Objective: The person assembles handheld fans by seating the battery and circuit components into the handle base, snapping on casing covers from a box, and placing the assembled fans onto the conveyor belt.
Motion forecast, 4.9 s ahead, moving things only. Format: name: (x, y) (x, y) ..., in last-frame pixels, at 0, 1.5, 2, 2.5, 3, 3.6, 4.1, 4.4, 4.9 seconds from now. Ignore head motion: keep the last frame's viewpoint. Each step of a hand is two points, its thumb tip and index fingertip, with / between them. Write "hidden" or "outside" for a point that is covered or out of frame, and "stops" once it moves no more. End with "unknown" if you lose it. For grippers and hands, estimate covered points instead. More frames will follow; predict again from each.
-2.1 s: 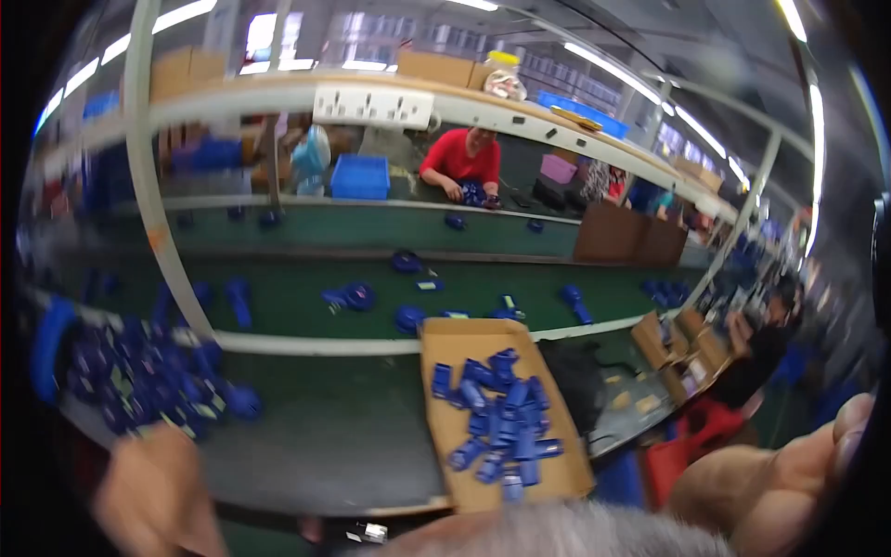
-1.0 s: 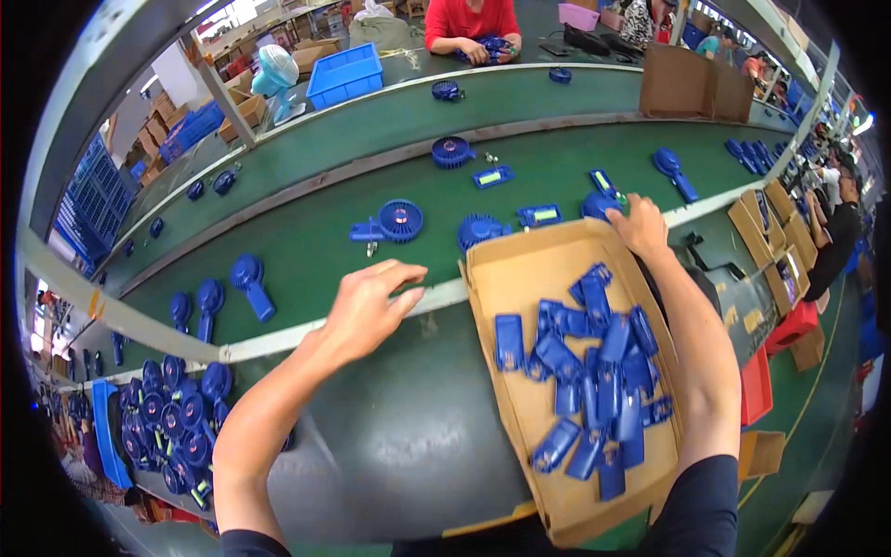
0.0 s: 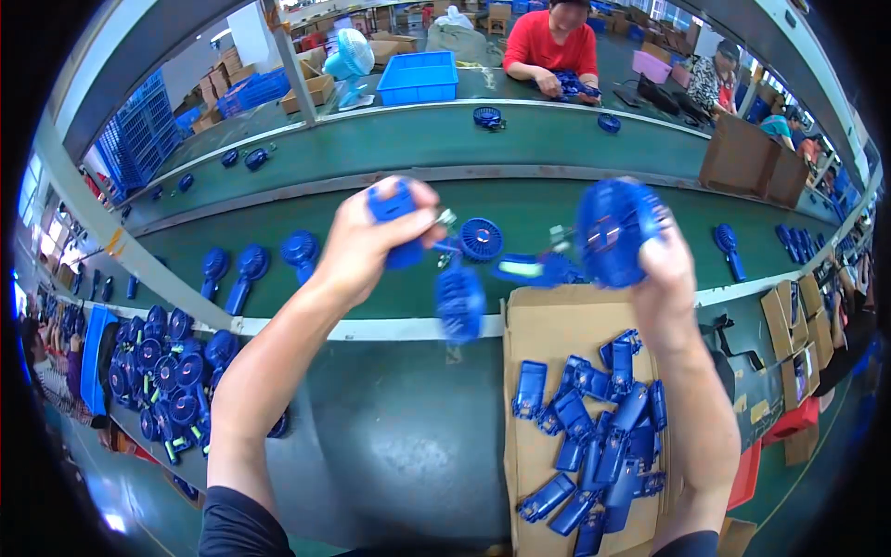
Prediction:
blue handheld fan: (613, 237) (271, 435) stops
blue handheld fan: (457, 295) (254, 394) stops
blue handheld fan: (479, 240) (463, 218) (266, 332) (234, 341) stops
blue handheld fan: hidden (625, 223) (390, 462) (425, 502) (523, 516) (496, 521) (506, 509) (500, 501) (379, 518)
left hand: (436, 216)/(428, 207) (469, 240)/(460, 220) (255, 378)/(227, 332) (422, 513)/(408, 467) (433, 524)/(439, 505) (506, 451)/(487, 385) (511, 453)/(514, 394) (473, 457)/(485, 428) (349, 463)/(367, 455)
right hand: (642, 247)/(616, 193) (616, 222)/(631, 202) (400, 493)/(429, 372) (459, 515)/(413, 468) (521, 537)/(514, 482) (482, 533)/(515, 497) (491, 519)/(517, 495) (496, 502)/(519, 481) (378, 534)/(400, 486)

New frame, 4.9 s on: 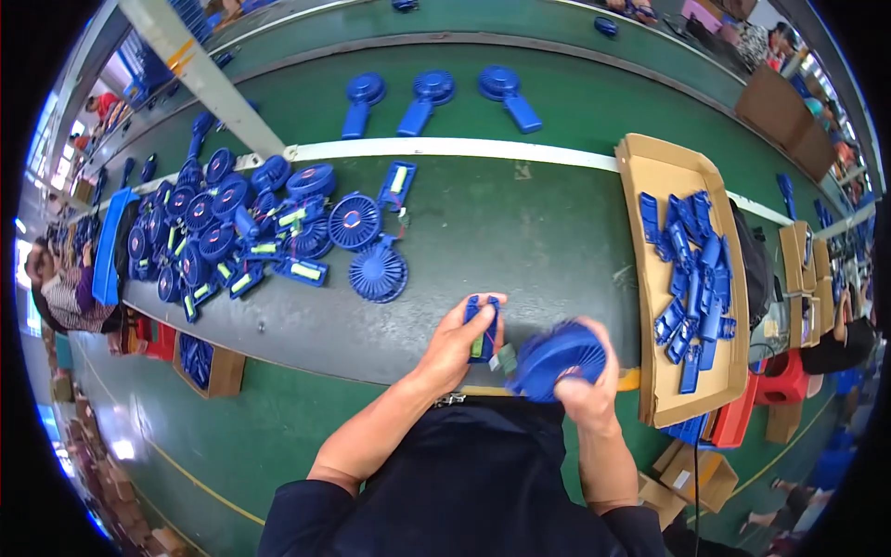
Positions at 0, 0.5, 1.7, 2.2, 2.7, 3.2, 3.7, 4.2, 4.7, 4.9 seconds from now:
blue handheld fan: (557, 359) (552, 329) (529, 322) (522, 324) (526, 323) (531, 329) (528, 329) (507, 315) stops
left hand: (492, 307)/(504, 301) (524, 372)/(525, 360) (512, 352)/(527, 366) (516, 363)/(531, 367) (512, 356)/(530, 367) (519, 362)/(534, 373) (519, 363)/(533, 374) (518, 356)/(527, 355) stops
right hand: (551, 385)/(565, 321) (547, 334)/(563, 290) (554, 391)/(538, 378) (535, 386)/(535, 380) (537, 381)/(538, 372) (548, 382)/(545, 374) (540, 383)/(539, 374) (537, 383)/(551, 370) (519, 375)/(521, 373) (530, 372)/(534, 370)

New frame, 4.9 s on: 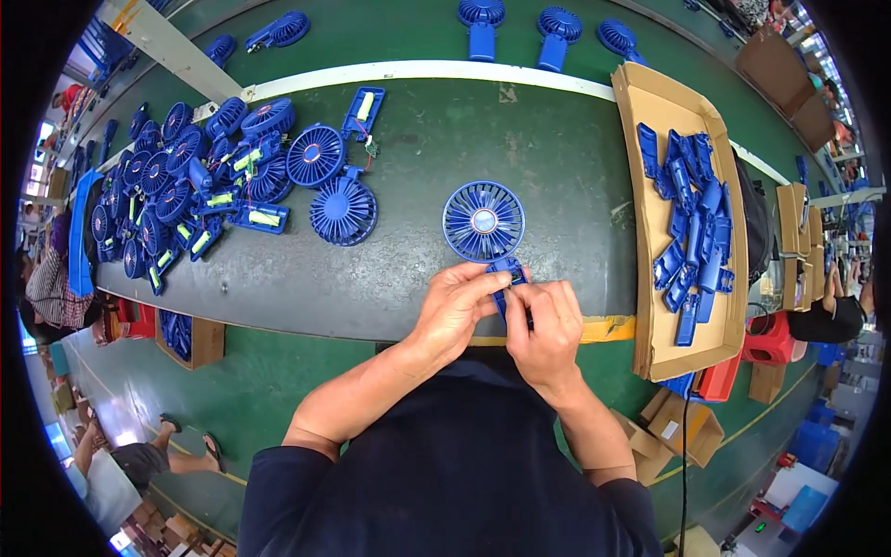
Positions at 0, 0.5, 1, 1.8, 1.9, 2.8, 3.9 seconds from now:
blue plastic handle cover: (667, 265) (667, 265) (667, 265) (656, 271) (655, 268) (557, 279) hidden
right hand: (516, 295)/(521, 293) (510, 293)/(507, 264) (526, 296)/(535, 265) (671, 284)/(663, 262) (667, 290)/(658, 263) (553, 297)/(575, 263) unknown

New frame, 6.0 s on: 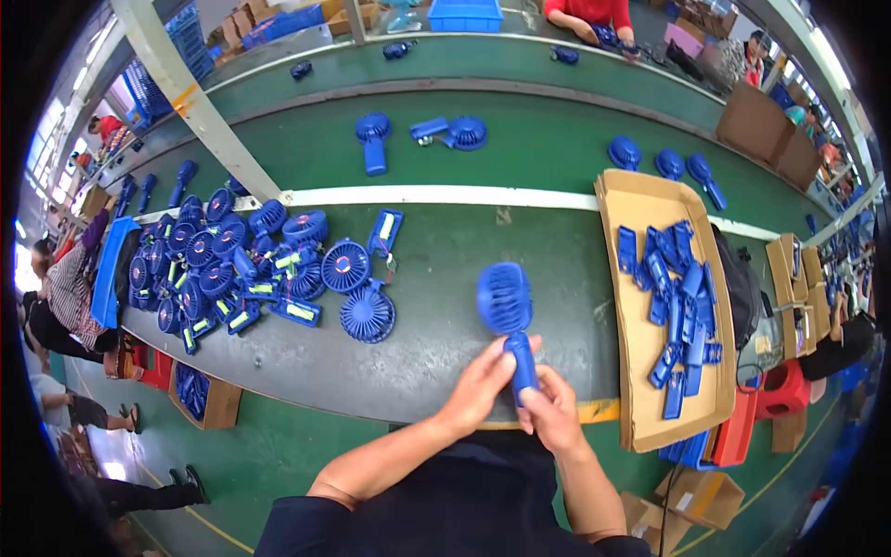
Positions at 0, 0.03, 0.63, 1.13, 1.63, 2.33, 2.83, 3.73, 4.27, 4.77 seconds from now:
blue handheld fan: (507, 305) (503, 304) (566, 117) (577, 126) stops
blue handheld fan: (465, 134) (465, 134) (465, 134) (489, 138) (462, 135) (530, 408) (569, 336) (534, 431) (548, 378) (531, 385)
blue plastic handle cover: (522, 366) (524, 363) (567, 140) (587, 151) stops
left hand: (510, 356)/(528, 341) (515, 359)/(529, 342) (530, 140)/(526, 161) (517, 157)/(503, 126) (438, 101)/(461, 104) (506, 387)/(525, 348) (515, 430)/(533, 413) (520, 399)/(517, 368) (522, 415)/(524, 408) (516, 416)/(524, 424)
right hand: (524, 388)/(519, 372) (514, 391)/(524, 368) (511, 385)/(521, 372) (530, 385)/(531, 377) (535, 372)/(535, 363) (519, 434)/(534, 376) (590, 331)/(566, 320) (517, 456)/(551, 390) (536, 382)/(561, 343) (521, 395)/(534, 345)

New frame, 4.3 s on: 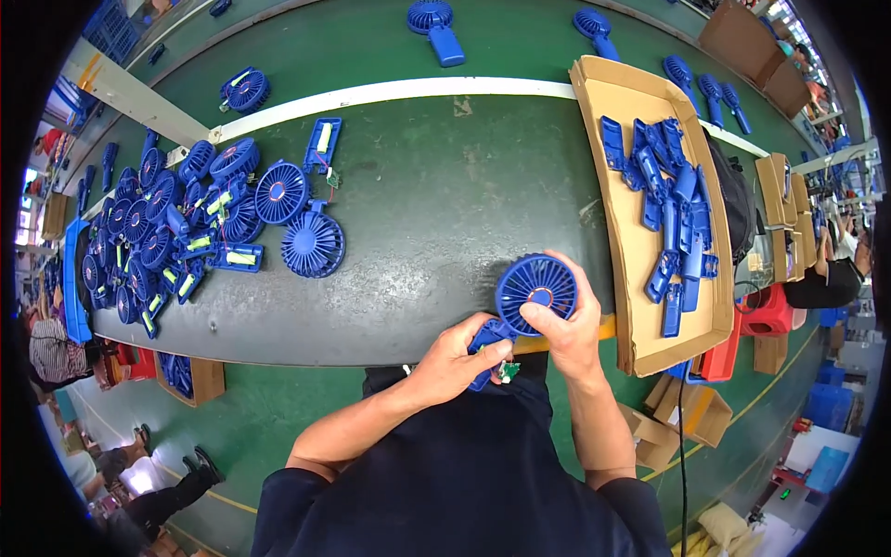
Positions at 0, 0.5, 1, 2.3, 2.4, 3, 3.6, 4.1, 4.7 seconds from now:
blue handheld fan: (535, 297) (517, 305) (478, 272) (500, 281) (502, 281) (502, 283) (505, 280) (507, 281) (497, 279)
left hand: (509, 344)/(510, 333) (501, 345)/(512, 352) (468, 304)/(492, 317) (494, 323)/(506, 333) (494, 323)/(507, 333) (494, 328)/(507, 329) (496, 316)/(514, 327) (501, 316)/(518, 329) (502, 321)/(515, 328)
right hand: (522, 305)/(548, 255) (505, 321)/(515, 259) (517, 347)/(525, 326) (518, 353)/(522, 339) (520, 351)/(524, 338) (515, 356)/(514, 348) (520, 336)/(522, 329) (525, 339)/(524, 332) (517, 336)/(514, 328)

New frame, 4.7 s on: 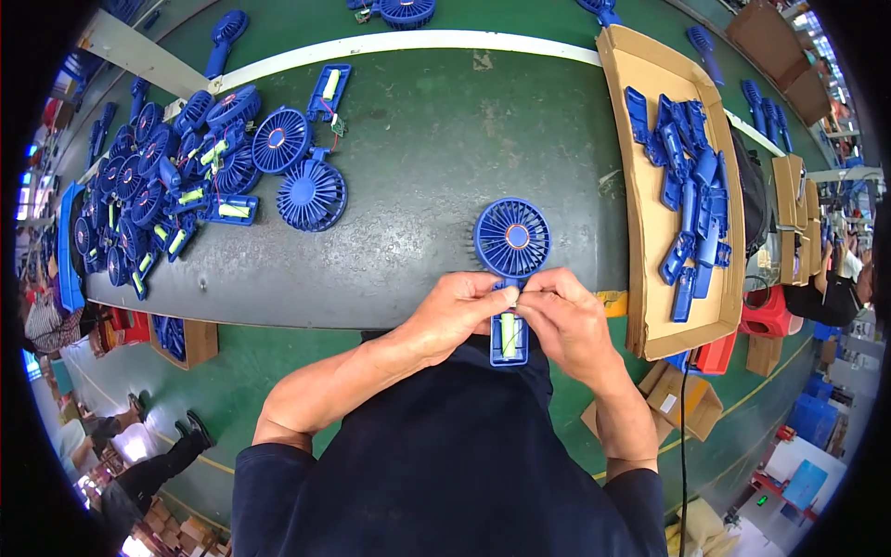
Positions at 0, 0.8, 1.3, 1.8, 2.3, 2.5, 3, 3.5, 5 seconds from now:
blue handheld fan: (511, 242) (487, 236) (489, 237) (478, 228) (479, 217) (474, 220) (487, 212) (493, 220) (510, 207)
blue handheld fan: (405, 10) (405, 10) (405, 10) (405, 10) (405, 10) (405, 10) (405, 10) (405, 10) outside
blue plastic handle cover: (677, 258) (677, 258) (677, 258) (677, 258) (687, 260) (654, 261) (572, 245) stops
left hand: (513, 289)/(525, 297) (501, 287)/(517, 288) (501, 290)/(516, 286) (486, 278)/(501, 276) (494, 263)/(511, 267) (492, 266)/(507, 268) (499, 260)/(512, 265) (484, 274)/(464, 288) outside
right hand: (527, 306)/(525, 297) (515, 307)/(523, 301) (513, 297)/(519, 283) (512, 297)/(519, 280) (677, 271)/(692, 249) (657, 297)/(671, 270) (526, 281)/(530, 271) (508, 271)/(503, 266) (531, 252)/(527, 256)

